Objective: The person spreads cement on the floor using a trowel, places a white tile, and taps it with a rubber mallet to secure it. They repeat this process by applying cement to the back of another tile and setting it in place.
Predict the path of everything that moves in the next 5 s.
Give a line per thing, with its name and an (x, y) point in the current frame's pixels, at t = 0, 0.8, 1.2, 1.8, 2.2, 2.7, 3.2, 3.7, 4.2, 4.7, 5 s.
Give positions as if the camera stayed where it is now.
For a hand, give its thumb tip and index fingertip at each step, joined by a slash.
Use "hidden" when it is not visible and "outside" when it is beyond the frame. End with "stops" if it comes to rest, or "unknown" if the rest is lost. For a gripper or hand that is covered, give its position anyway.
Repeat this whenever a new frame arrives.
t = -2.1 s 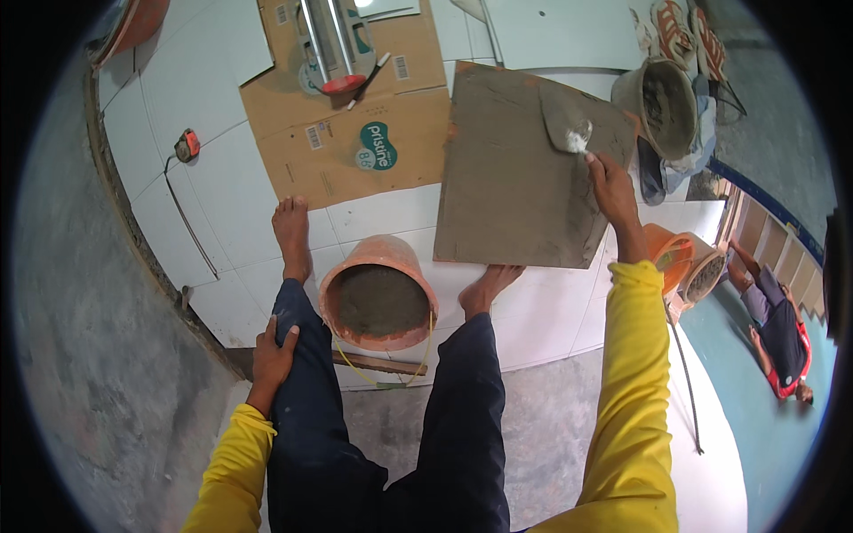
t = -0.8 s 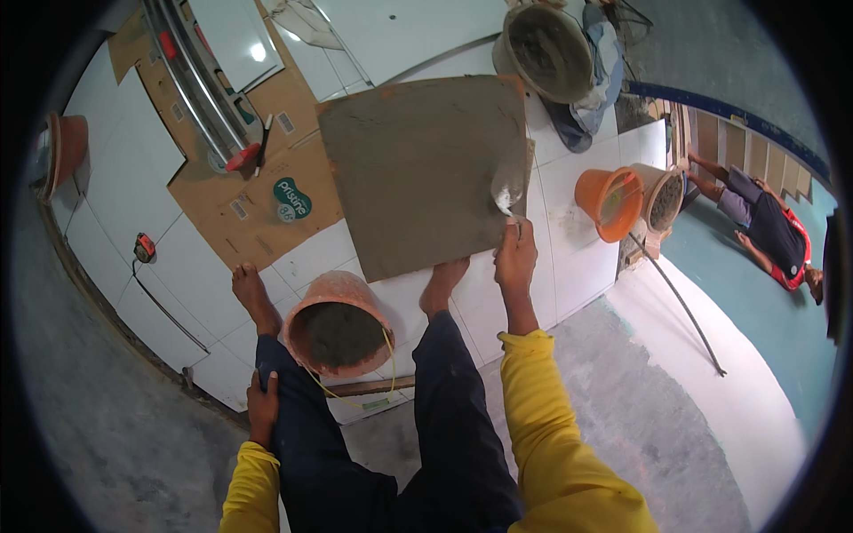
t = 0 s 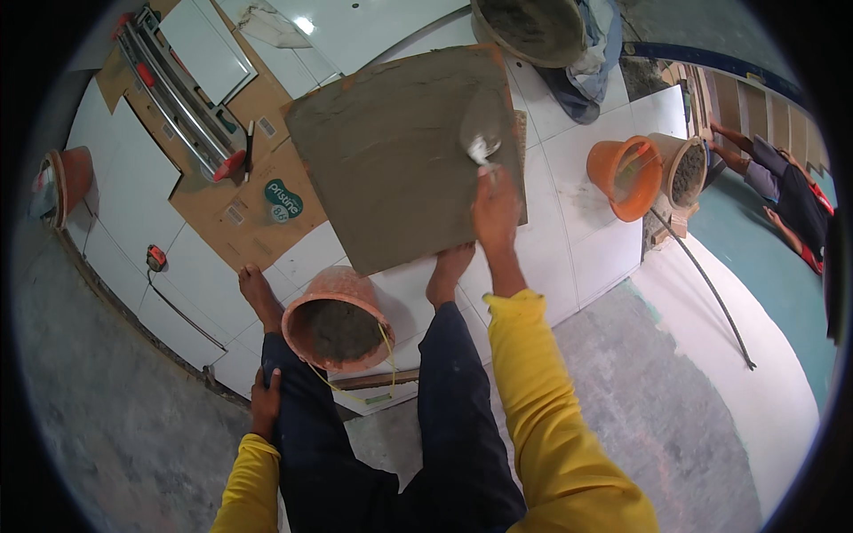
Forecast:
steel trowel with wooden handle: (481, 152) (518, 33) stops
white square tile with cement-coated back: (407, 155) (407, 155) (412, 157) (425, 181) (511, 219) (525, 225) (434, 248) (394, 267) (327, 249) (183, 280) (145, 371)
left hand: (279, 371)/(262, 368) (262, 267)/(273, 265) (280, 171)/(313, 168) (273, 175)/(322, 167) (342, 180)/(400, 179) (370, 265)/(374, 260) (463, 385)/(440, 380) (385, 384)/(378, 389) (271, 356)/(279, 360) unknown
right hand: (481, 174)/(489, 173) (569, 139)/(561, 149) (536, 159)/(522, 173) (548, 199)/(528, 198) (630, 293)/(608, 275) (563, 363)/(566, 336) (465, 401)/(473, 382) (452, 275)/(455, 268) (427, 204)/(426, 208) (352, 308)/(356, 305) (263, 378)/(268, 372)

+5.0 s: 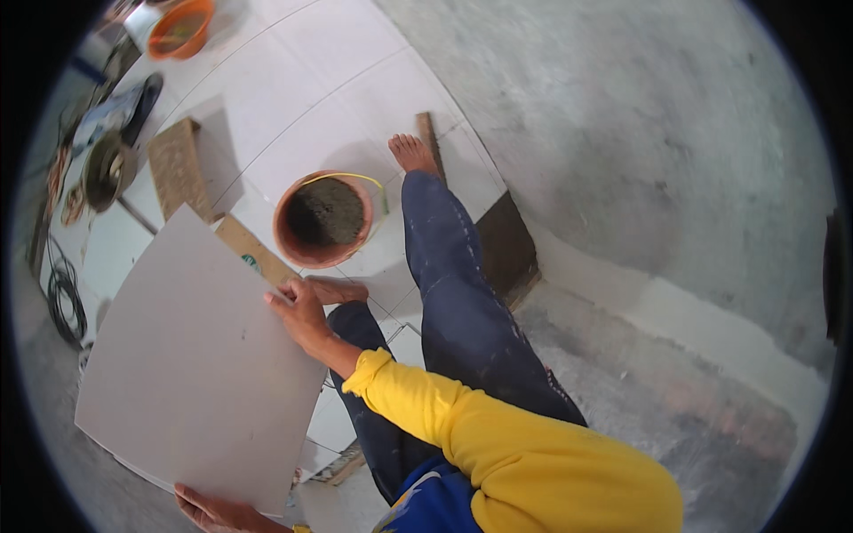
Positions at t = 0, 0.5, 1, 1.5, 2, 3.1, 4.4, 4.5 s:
white square tile with cement-coated back: (197, 366) (289, 296) (450, 249) (483, 249) (475, 247) (479, 249) stops
left hand: (174, 483)/(176, 477) (185, 402)/(184, 393) (401, 244)/(379, 247) (460, 215)/(447, 216) (454, 216)/(444, 215) (457, 223)/(449, 224) stops
right hand: (266, 295)/(279, 289) (361, 278)/(363, 281) (476, 284)/(472, 288) (506, 287)/(504, 294) (495, 279)/(493, 284) (500, 275)/(500, 278) stops

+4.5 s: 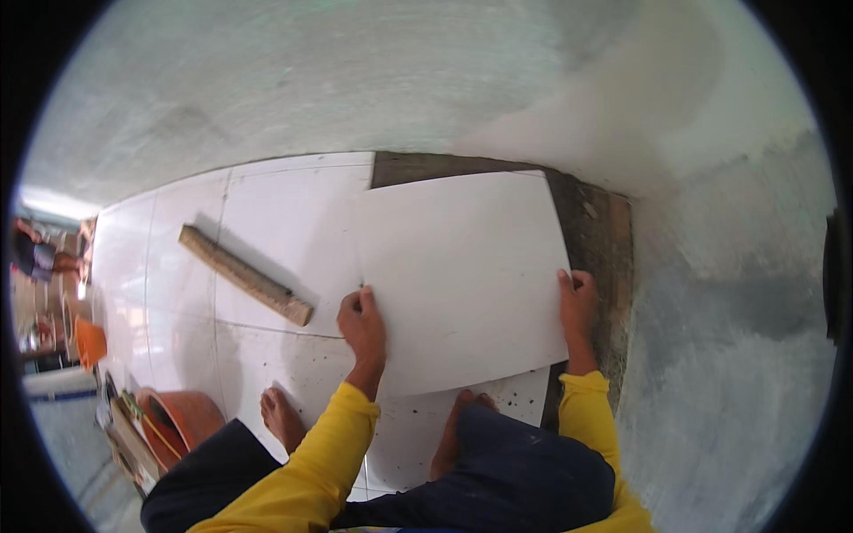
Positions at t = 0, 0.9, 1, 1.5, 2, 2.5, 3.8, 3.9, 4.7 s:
white square tile with cement-coated back: (462, 277) (460, 250) (461, 249) (464, 246) (459, 257) (457, 254) (456, 255) (460, 257) (455, 250)
left hand: (366, 287)/(365, 295) (368, 237)/(363, 253) (371, 231)/(365, 253) (379, 217)/(361, 244) (375, 250)/(358, 242) (378, 254)/(362, 244) (447, 325)/(439, 277) (450, 325)/(443, 277) (467, 384)/(469, 346)
right hand: (561, 274)/(571, 276) (556, 263)/(568, 267) (558, 263)/(570, 268) (554, 264)/(568, 266) (549, 266)/(558, 266) (549, 265)/(556, 265) (522, 380)/(530, 379) (521, 366)/(529, 364) (520, 346)/(530, 344)

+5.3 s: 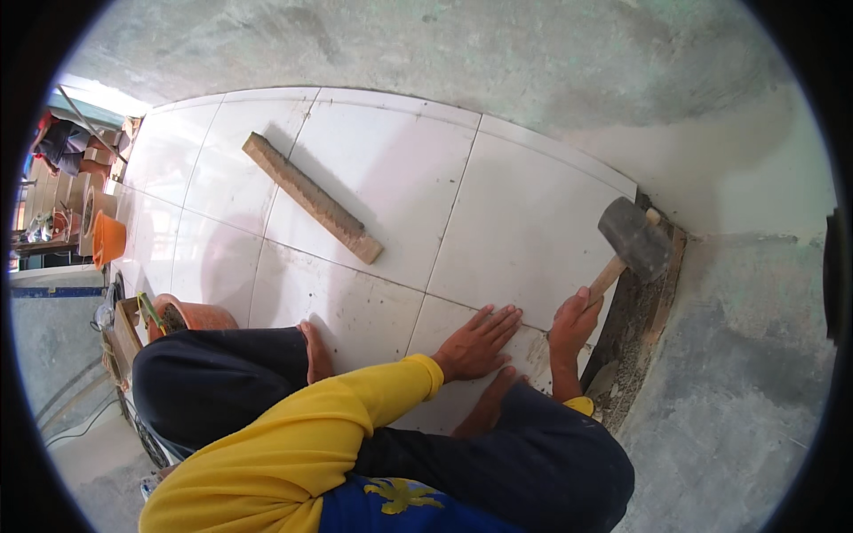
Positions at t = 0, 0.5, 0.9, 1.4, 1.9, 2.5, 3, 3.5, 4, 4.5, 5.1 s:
rubber mallet with wooden handle: (626, 253) (598, 230) (624, 276) (590, 287) (574, 278) (603, 223) (604, 209) (608, 217) (597, 269) (607, 283) (565, 263)
right hand: (581, 288)/(572, 296) (565, 274)/(570, 281) (577, 303)/(580, 307) (559, 333)/(570, 336) (555, 327)/(566, 334) (575, 274)/(584, 282) (566, 249)/(573, 255) (571, 278)/(579, 283) (564, 312)/(575, 312) (555, 315)/(565, 317) (554, 325)/(566, 321)

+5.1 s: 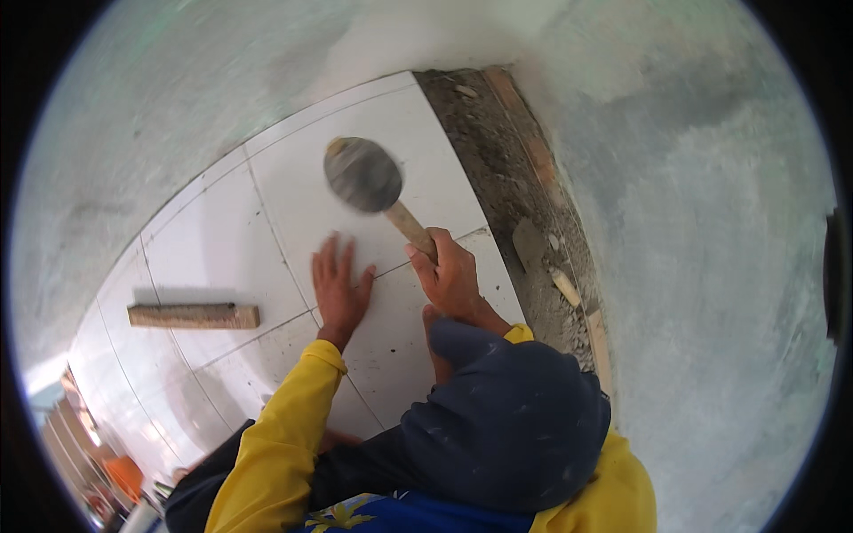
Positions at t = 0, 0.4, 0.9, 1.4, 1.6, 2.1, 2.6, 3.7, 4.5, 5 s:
rubber mallet with wooden handle: (376, 189) (386, 199) (406, 193) (493, 189) (451, 198) (409, 170) (422, 110) (414, 131) (369, 186) (369, 143)
left hand: (374, 271)/(352, 242) (379, 268)/(343, 227) (384, 264)/(343, 220) (414, 302)/(400, 268) (411, 301)/(396, 268) (413, 296)/(402, 265) (388, 234)/(361, 199) (385, 230)/(362, 200) (290, 190)/(272, 174) (279, 208)/(266, 184)
right hand: (411, 245)/(427, 232) (423, 247)/(442, 238) (436, 245)/(455, 239) (474, 240)/(488, 231) (464, 253)/(479, 246) (429, 223)/(445, 221) (420, 174)/(437, 171) (416, 196)/(432, 195) (402, 243)/(413, 243) (387, 208)/(395, 210)

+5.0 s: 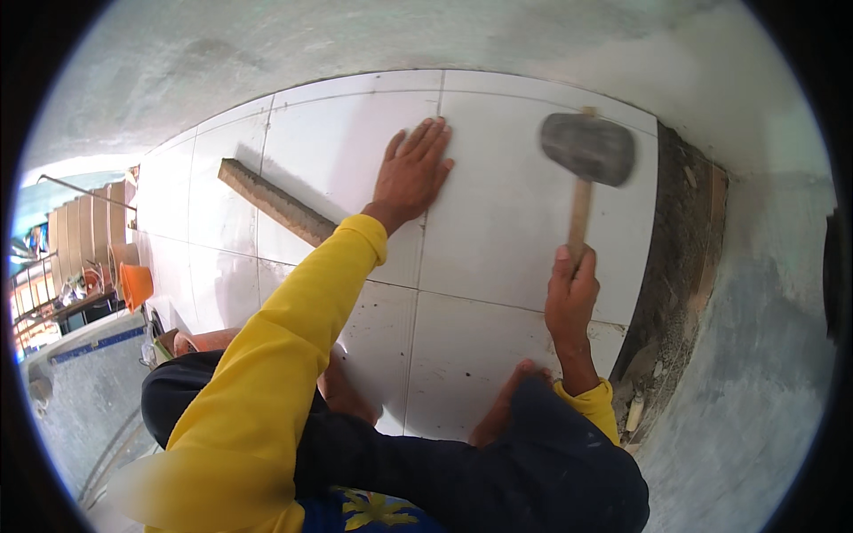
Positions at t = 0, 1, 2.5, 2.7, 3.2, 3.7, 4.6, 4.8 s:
rubber mallet with wooden handle: (585, 169) (568, 250) (551, 260) (535, 249) (513, 308) (545, 325) (689, 372) (684, 369)
left hand: (448, 162)/(448, 129) (435, 255)/(446, 181) unknown
right hand: (563, 250)/(565, 252) (551, 327)/(559, 329) (582, 289)/(589, 289) (574, 286)/(585, 284) (540, 356)/(555, 351) (555, 368)/(572, 365) (656, 396)/(644, 395) (649, 394)/(635, 396)

